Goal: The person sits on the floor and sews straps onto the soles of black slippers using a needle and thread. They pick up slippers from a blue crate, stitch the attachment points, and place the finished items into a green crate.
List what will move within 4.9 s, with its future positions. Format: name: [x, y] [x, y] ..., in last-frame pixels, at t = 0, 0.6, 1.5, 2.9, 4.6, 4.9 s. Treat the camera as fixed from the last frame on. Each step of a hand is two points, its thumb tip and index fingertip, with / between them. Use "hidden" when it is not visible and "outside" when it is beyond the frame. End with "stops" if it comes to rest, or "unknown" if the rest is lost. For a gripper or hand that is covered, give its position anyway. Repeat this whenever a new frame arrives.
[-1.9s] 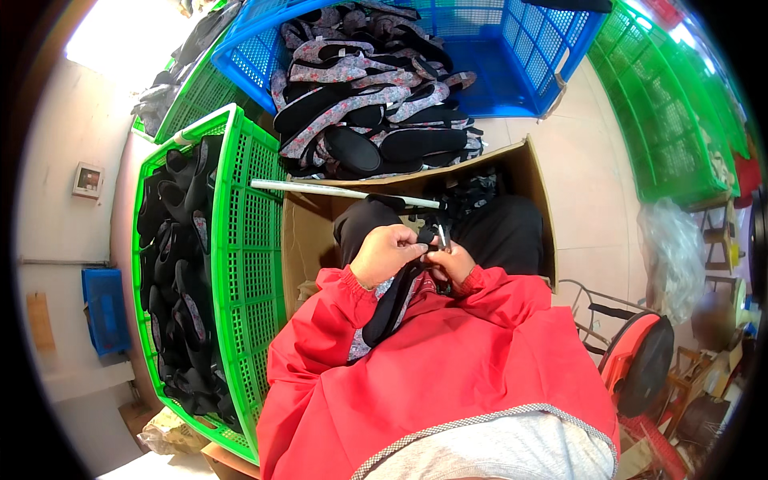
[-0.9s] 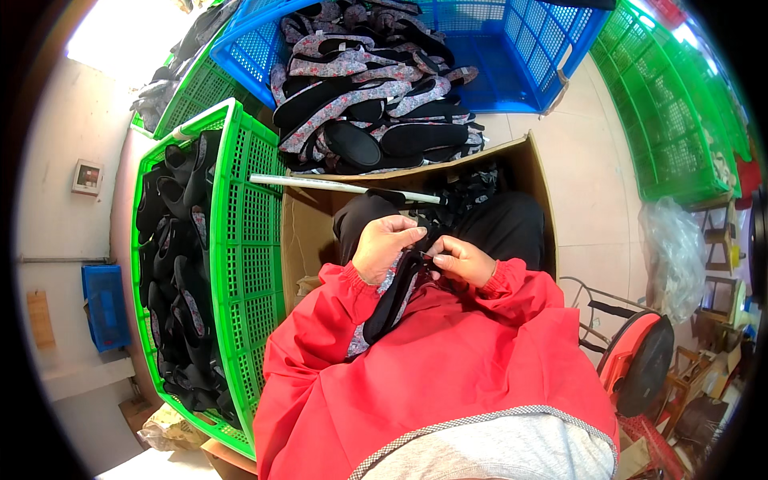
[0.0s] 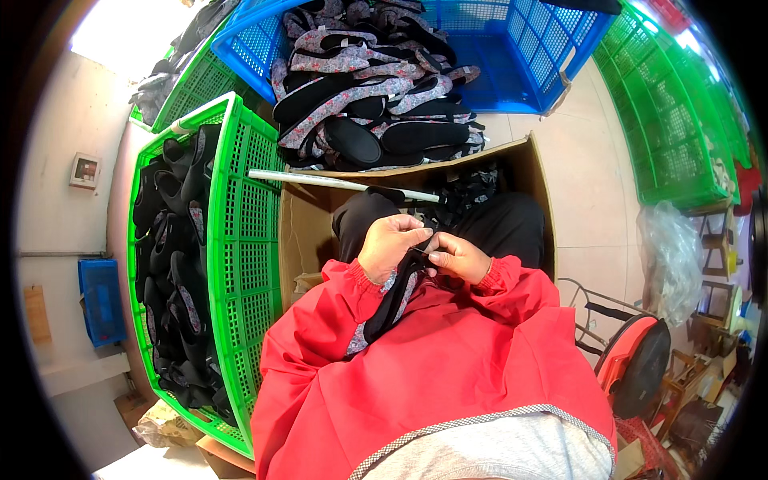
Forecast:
small metal thread snips: [427, 256] [427, 254] [441, 248] [428, 251] stops
left hand: [427, 231]/[425, 230] [428, 231]/[425, 230] [413, 219]/[413, 213] [412, 240]/[409, 244] stops
right hand: [432, 254]/[428, 257] [432, 253]/[430, 256] [446, 248]/[442, 252] [433, 251]/[430, 254] stops

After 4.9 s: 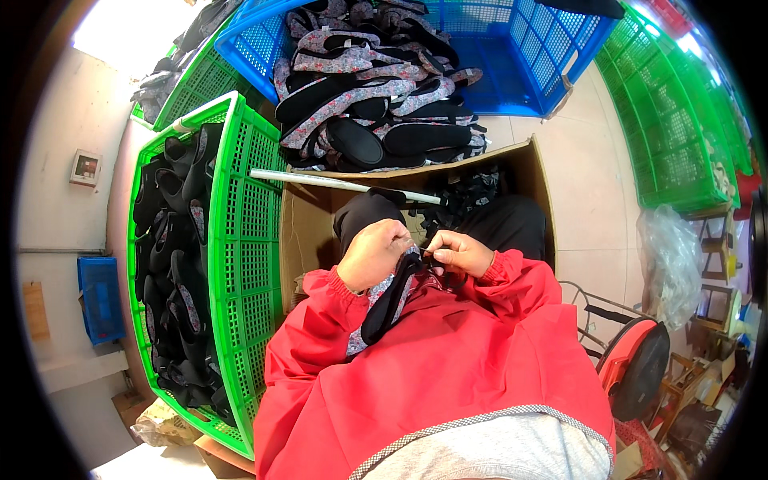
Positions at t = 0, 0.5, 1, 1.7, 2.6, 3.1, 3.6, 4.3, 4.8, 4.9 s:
black slipper upper with floral lining: [384, 301] [385, 304] [383, 305] [383, 304] [384, 297] [385, 298] [385, 297] [368, 288] [378, 287] [379, 287]
small metal thread snips: [428, 253] [425, 252] [423, 257] [421, 253] [418, 262] [417, 257] [417, 253] [401, 267] stops
left hand: [408, 243]/[405, 244] [402, 264]/[399, 253] [400, 258]/[394, 252] [399, 258]/[394, 251] [399, 259]/[391, 248] [401, 258]/[391, 250] [400, 256]/[393, 246] [370, 256]/[377, 246] [377, 253]/[378, 246] [378, 254]/[377, 247]
right hand: [435, 253]/[433, 254] [430, 247]/[426, 249] [428, 255]/[424, 257] [425, 248]/[421, 249] [424, 259]/[418, 260] [421, 255]/[420, 258] [423, 248]/[420, 252] [408, 269]/[401, 257] [402, 270]/[398, 262] [402, 270]/[398, 263]

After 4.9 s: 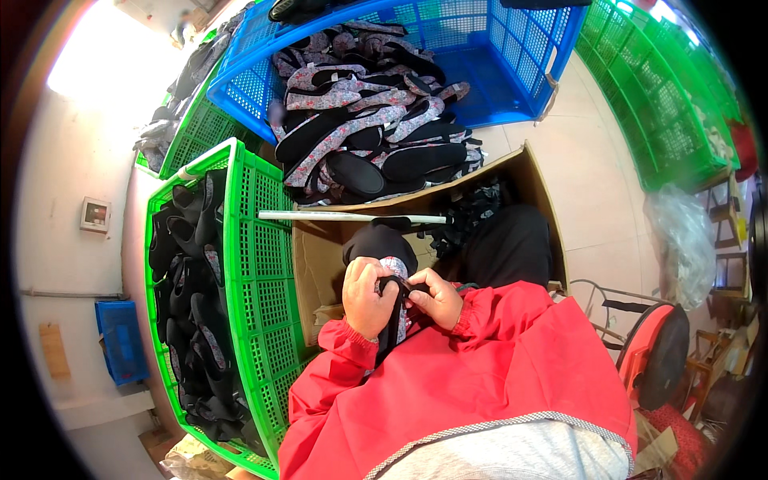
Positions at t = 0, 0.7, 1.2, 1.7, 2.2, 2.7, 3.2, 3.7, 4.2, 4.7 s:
black slipper upper with floral lining: [392, 312] [393, 313] [391, 312] [392, 310] [397, 307] [395, 326] [405, 342] [403, 322] [390, 300] [385, 291]
small metal thread snips: [409, 289] [410, 287] [422, 273] [414, 269] [414, 259] [413, 262] [411, 265] [410, 268] [439, 265] [422, 273]
left hand: [387, 281]/[385, 275] [388, 282]/[387, 276] [389, 282]/[388, 273] [394, 292]/[390, 260] [380, 282]/[381, 256] [386, 304]/[396, 281] [411, 317]/[424, 317] [402, 314]/[414, 286] [394, 293]/[384, 255] [411, 296]/[395, 266]
right hand: [412, 294]/[408, 287] [411, 292]/[409, 285] [425, 268]/[422, 263] [399, 295]/[409, 254] [410, 276]/[408, 250] [423, 296]/[416, 283] [428, 316]/[423, 310] [406, 286]/[398, 283] [418, 274]/[416, 267] [404, 287]/[403, 267]

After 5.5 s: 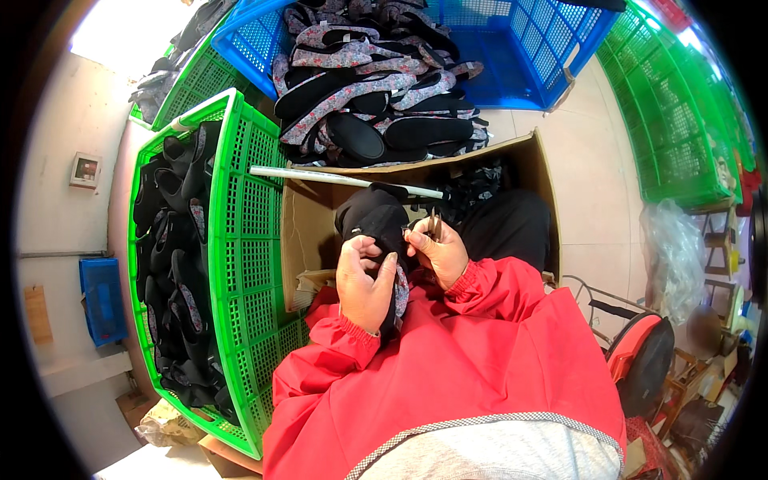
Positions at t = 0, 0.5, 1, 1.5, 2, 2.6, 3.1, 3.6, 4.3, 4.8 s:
black slipper upper with floral lining: [384, 266] [378, 292] [373, 280] [372, 282] [371, 284] [371, 285] [371, 277] [374, 280] [373, 279] [328, 251]
small metal thread snips: [434, 228] [432, 229] [452, 225] [420, 249] [411, 249] [415, 253] [415, 255] [424, 254] stops
left hand: [393, 260]/[375, 241] [396, 254]/[395, 242] [397, 238]/[396, 231] [400, 226]/[397, 221] [405, 229]/[404, 224] [416, 186]/[419, 181] [354, 239]/[354, 230] [360, 258]/[357, 241] [349, 259]/[341, 250] [291, 246]/[291, 229]
right hand: [412, 232]/[414, 234] [410, 233]/[411, 236] [441, 220]/[426, 227] [420, 251]/[418, 246] [413, 254]/[413, 251] [417, 258]/[418, 246] [410, 268]/[419, 245] [409, 261]/[417, 250] [415, 262]/[421, 249] [415, 263]/[416, 253]

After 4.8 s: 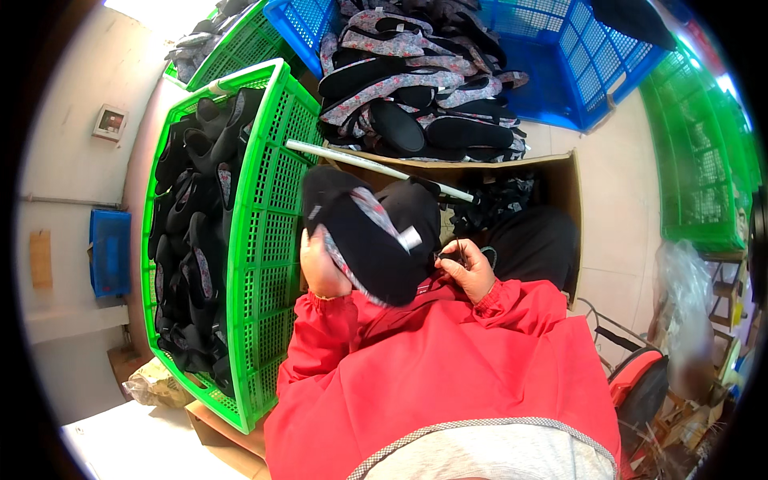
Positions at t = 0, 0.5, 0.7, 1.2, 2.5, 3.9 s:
small metal thread snips: [454, 256] [450, 259] [451, 259] [454, 255] [484, 238] [453, 259]
right hand: [443, 263]/[446, 253] [441, 270]/[442, 257] [440, 270]/[442, 258] [445, 263]/[442, 252] [470, 237]/[464, 238] [454, 264]/[457, 259]

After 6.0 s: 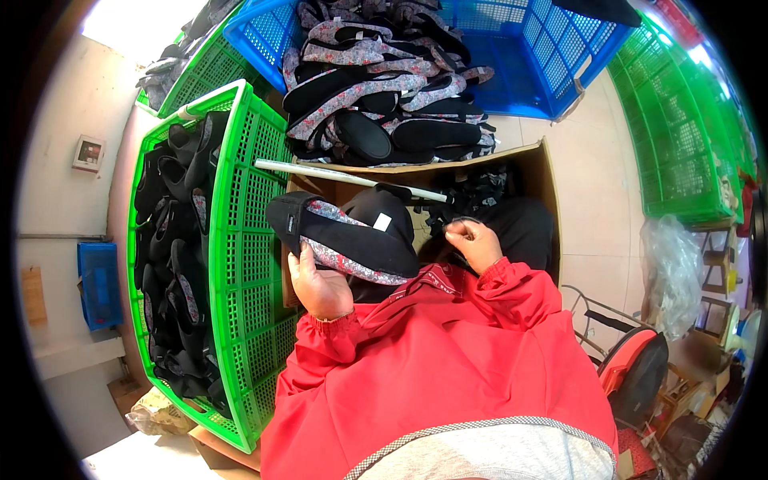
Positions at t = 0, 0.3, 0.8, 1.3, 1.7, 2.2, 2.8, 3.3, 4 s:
black slipper upper with floral lining: [343, 239] [342, 238] [388, 214] [461, 219] [431, 248] [396, 251] [378, 238] [372, 225] [376, 228]
small metal thread snips: [451, 228] [453, 228] hidden hidden hidden hidden [386, 200] [394, 182] [412, 189]
left hand: [305, 243]/[301, 230] [305, 244]/[302, 229] [389, 221]/[390, 209] [441, 201]/[448, 200] [408, 233]/[420, 239] [368, 244]/[361, 250] [355, 228]/[345, 226] [355, 242]/[358, 240] [358, 238]/[353, 238]
right hand: [448, 234]/[453, 235] [446, 239]/[448, 229] [439, 256]/[440, 226] [494, 229]/[494, 211] [443, 270]/[442, 248] [393, 268]/[396, 254] [366, 220]/[365, 220] [370, 192]/[367, 200] [384, 194]/[390, 197]

